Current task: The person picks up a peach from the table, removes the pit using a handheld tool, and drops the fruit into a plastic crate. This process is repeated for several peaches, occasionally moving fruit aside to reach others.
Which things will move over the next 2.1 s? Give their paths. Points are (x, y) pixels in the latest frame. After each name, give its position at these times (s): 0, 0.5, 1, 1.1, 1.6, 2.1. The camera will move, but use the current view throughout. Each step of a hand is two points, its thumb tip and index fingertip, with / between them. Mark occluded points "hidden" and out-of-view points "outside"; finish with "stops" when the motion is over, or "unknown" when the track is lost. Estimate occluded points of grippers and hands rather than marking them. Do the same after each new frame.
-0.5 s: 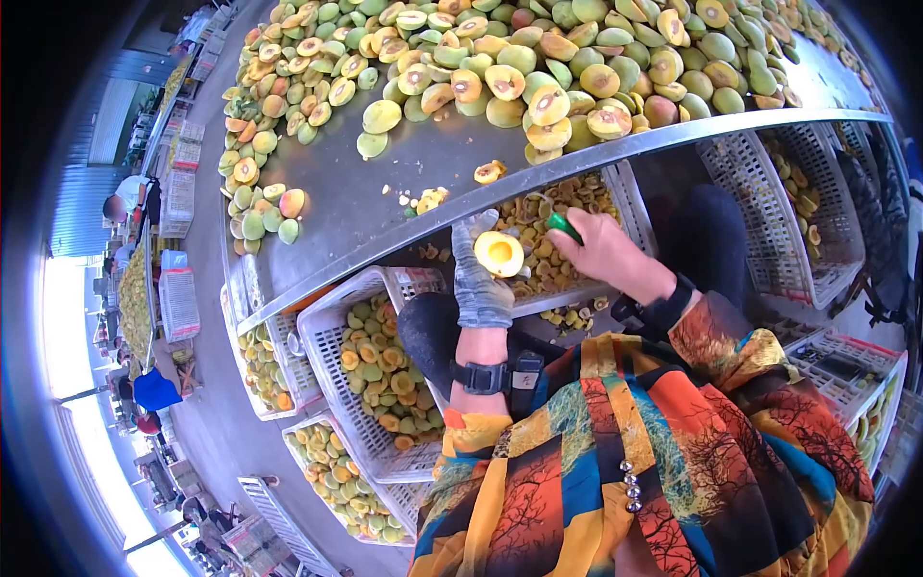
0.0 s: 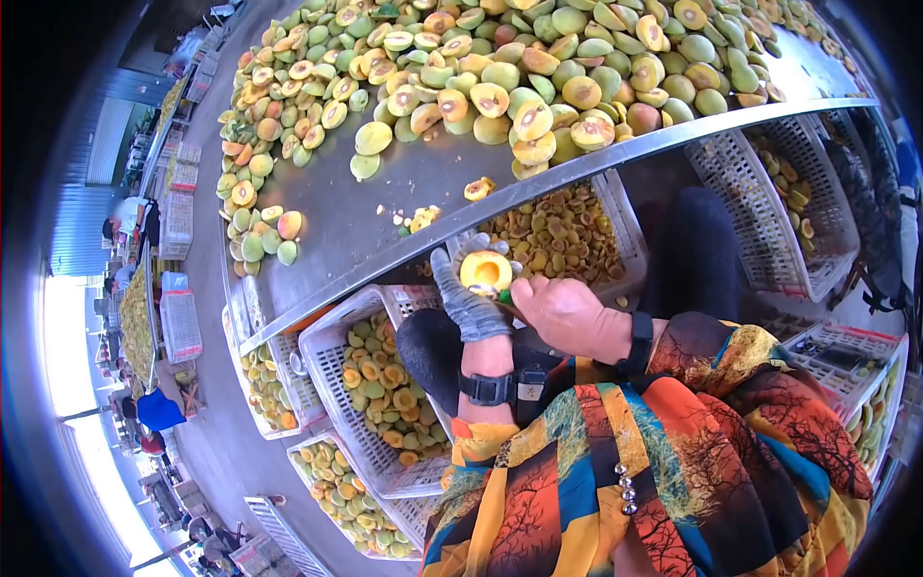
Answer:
green-handled pitting tool: (503, 296) (501, 282) (554, 255) (571, 230) (647, 174) (553, 202)
yellow-green peach half: (532, 120) (532, 120) (532, 120) (532, 120) (532, 132) (510, 218)
left hand: (433, 252)/(476, 239) (410, 257)/(468, 238) (346, 336)/(340, 330) (353, 321)/(332, 316) (544, 128)/(525, 101) (484, 225)/(505, 197)
right hand: (528, 306)/(531, 295) (527, 298)/(530, 286) (544, 276)/(559, 274) (562, 253)/(574, 247) (626, 187)/(634, 191) (533, 209)/(513, 198)

